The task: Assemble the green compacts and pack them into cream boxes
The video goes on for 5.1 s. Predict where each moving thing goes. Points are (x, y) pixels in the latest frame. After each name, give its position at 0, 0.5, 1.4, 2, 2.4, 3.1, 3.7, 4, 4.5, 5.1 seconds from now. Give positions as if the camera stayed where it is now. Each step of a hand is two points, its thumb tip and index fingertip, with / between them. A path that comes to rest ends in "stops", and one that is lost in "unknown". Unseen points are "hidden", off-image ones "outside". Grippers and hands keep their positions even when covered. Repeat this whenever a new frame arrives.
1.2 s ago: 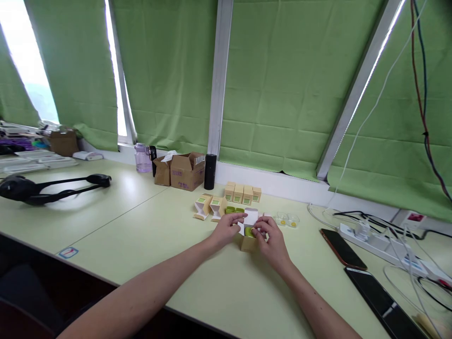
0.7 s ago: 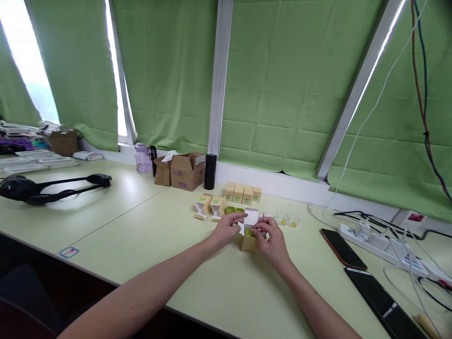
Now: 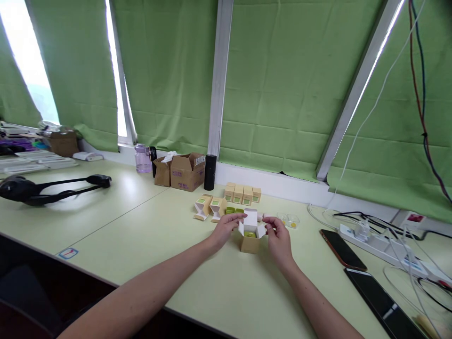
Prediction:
left hand: (240, 226)/(249, 217) (246, 226)/(248, 217) (250, 231)/(246, 219) (249, 231)/(246, 219) (249, 231)/(246, 219) (249, 230)/(246, 219) (247, 231)/(247, 225) (249, 230)/(247, 227) stops
right hand: (268, 224)/(263, 221) (266, 224)/(265, 221) (264, 229)/(264, 220) (254, 227)/(259, 222) (254, 229)/(258, 223) (253, 229)/(257, 223) (254, 229)/(256, 224) (256, 228)/(257, 223) (258, 230)/(257, 228) (256, 234)/(255, 234)

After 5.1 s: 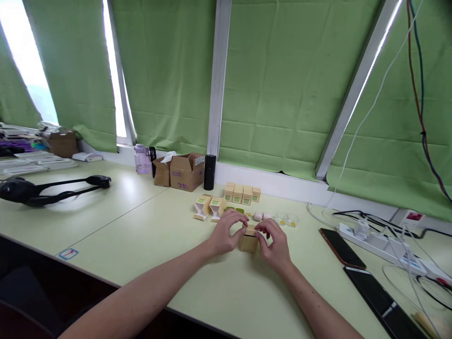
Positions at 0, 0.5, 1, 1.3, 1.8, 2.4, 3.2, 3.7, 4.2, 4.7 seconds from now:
left hand: (246, 229)/(248, 229) (246, 233)/(248, 232) (243, 234)/(246, 234) (244, 234)/(246, 236) (245, 234)/(247, 238) (244, 230)/(248, 231) (237, 228)/(246, 217) (237, 229)/(245, 222) (237, 228)/(245, 223) (243, 228)/(246, 215)
right hand: (256, 233)/(255, 233) (259, 234)/(256, 235) (260, 235)/(257, 237) (260, 236)/(258, 239) (259, 238)/(260, 242) (259, 240)/(257, 238) (261, 239)/(259, 227) (265, 232)/(261, 221) (266, 229)/(263, 221) (266, 237)/(261, 235)

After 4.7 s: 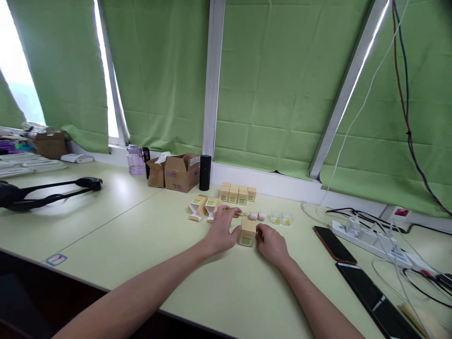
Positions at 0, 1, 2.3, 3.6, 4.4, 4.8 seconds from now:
small cream cardboard box: (247, 234) (257, 189) (253, 190) stops
left hand: (238, 228)/(242, 215) (254, 197)/(261, 184) (262, 213)/(261, 204) (255, 201)/(255, 195) (231, 214)/(235, 215) (227, 216)/(232, 220)

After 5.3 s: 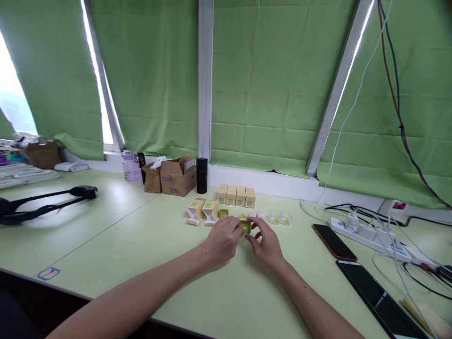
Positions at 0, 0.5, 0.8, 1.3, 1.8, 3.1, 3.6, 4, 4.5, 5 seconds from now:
green compact shell: (245, 227) (244, 226) (243, 226) (243, 225) (244, 225) (231, 217) (232, 216) (231, 215) (235, 219) (240, 226)
small gold ring pin: hidden hidden hidden hidden (243, 216) (243, 216) (243, 217) (245, 218) (245, 228) (253, 226)
left hand: (234, 233)/(240, 237) (237, 233)/(242, 221) (236, 230)/(239, 220) (240, 227)/(238, 226) (234, 225)/(237, 224) (232, 226)/(232, 211) (232, 226)/(232, 210) (233, 224)/(232, 209) (235, 228)/(236, 213) (240, 236)/(243, 218)
right hand: (250, 235)/(247, 220) (248, 235)/(249, 218) (247, 234)/(249, 217) (247, 234)/(247, 216) (246, 235)/(246, 219) (255, 230)/(247, 225) (249, 225)/(243, 223) (249, 220)/(246, 220) (245, 230)/(243, 227) (256, 220)/(253, 229)

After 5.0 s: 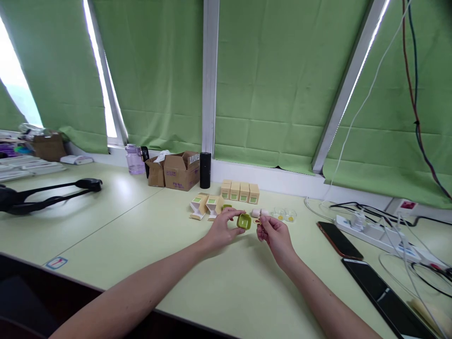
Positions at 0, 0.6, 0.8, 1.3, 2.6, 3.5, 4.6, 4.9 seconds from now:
green compact shell: (244, 221) (245, 223) (246, 224) (247, 227) (248, 230) (246, 225) (251, 223) (250, 224)
small gold ring pin: (258, 221) (255, 223) (254, 224) (252, 226) (251, 230) hidden (245, 222) (245, 223)
left hand: (244, 231)/(247, 213) (246, 233)/(248, 215) (246, 233)/(249, 215) (249, 236)/(254, 219) (251, 238)/(255, 222) (248, 234)/(250, 217) (244, 223)/(245, 224) (244, 224)/(245, 227)
right hand: (261, 215)/(258, 225) (255, 224)/(255, 221) (255, 225)/(253, 220) (257, 227)/(251, 225) (256, 228)/(251, 232) (256, 234)/(249, 217) stops

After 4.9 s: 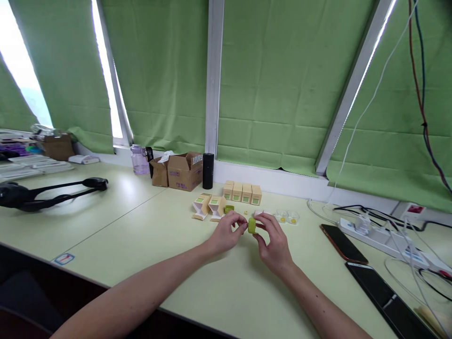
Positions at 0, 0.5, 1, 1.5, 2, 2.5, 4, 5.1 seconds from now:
left hand: (247, 225)/(247, 228) (247, 224)/(245, 229) (247, 224)/(245, 229) (247, 223)/(244, 228) (246, 223)/(244, 228) (245, 221)/(242, 227) (248, 230)/(251, 217) (248, 230)/(251, 216)
right hand: (258, 232)/(253, 218) (258, 232)/(253, 219) (257, 232)/(253, 219) (257, 231)/(253, 219) (258, 231)/(254, 218) (258, 231)/(254, 217) (258, 232)/(248, 223) (258, 231)/(247, 225)

